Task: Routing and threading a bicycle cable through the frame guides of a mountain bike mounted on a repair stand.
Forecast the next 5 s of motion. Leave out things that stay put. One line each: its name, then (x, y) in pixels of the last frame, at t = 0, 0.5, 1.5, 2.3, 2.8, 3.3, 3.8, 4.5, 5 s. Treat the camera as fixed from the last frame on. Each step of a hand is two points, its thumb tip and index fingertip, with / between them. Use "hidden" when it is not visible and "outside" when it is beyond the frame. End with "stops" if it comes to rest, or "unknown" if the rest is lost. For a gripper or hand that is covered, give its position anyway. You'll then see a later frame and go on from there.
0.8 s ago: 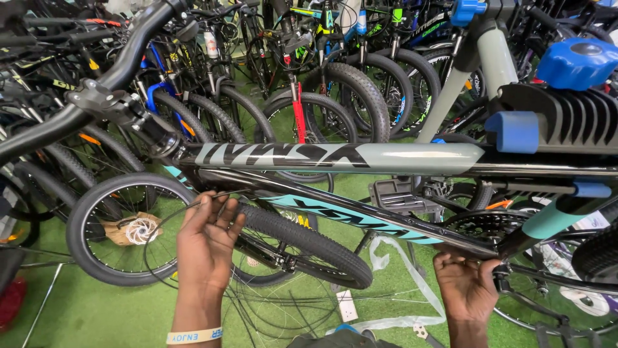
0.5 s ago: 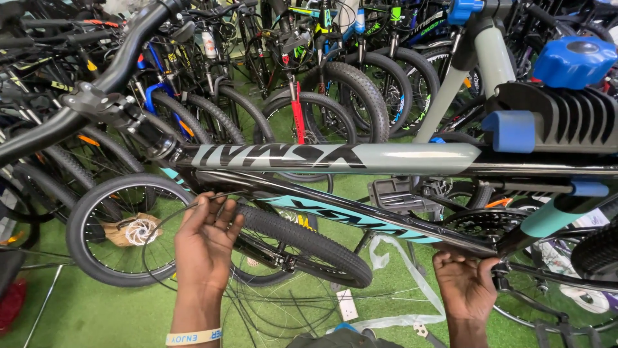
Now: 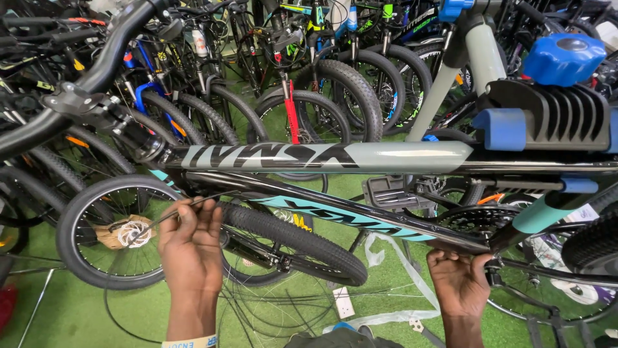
black bicycle cable housing: (135, 239) (133, 239) (149, 250) (140, 242) (148, 242) (143, 248) (139, 248) (151, 241) (156, 240)
left hand: (189, 208)/(188, 202) (190, 207)/(194, 201) (198, 216)/(196, 211) (200, 211)/(203, 206) stops
right hand: (489, 252)/(472, 247) (488, 251)/(472, 254) (489, 251)/(470, 258) (486, 251)/(471, 255) (487, 250)/(472, 254) (486, 251)/(472, 249) (487, 252)/(474, 249) (487, 252)/(472, 257) (487, 251)/(473, 263)

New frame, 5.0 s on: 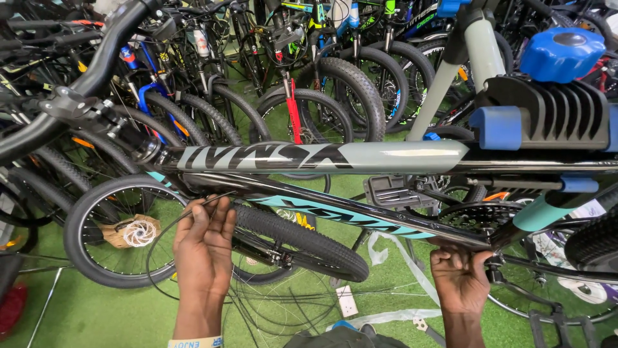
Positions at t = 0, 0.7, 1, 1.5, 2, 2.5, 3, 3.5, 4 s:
black bicycle cable housing: (156, 238) (138, 245) (123, 249) (113, 262) (93, 265) (148, 233) (148, 232) (147, 233) (153, 233)
right hand: (490, 249)/(476, 261) (491, 247)/(474, 256) (491, 247)/(474, 260) (490, 247)/(475, 252) (489, 247)/(476, 245) (491, 249)/(476, 262) (487, 249)/(474, 251) stops

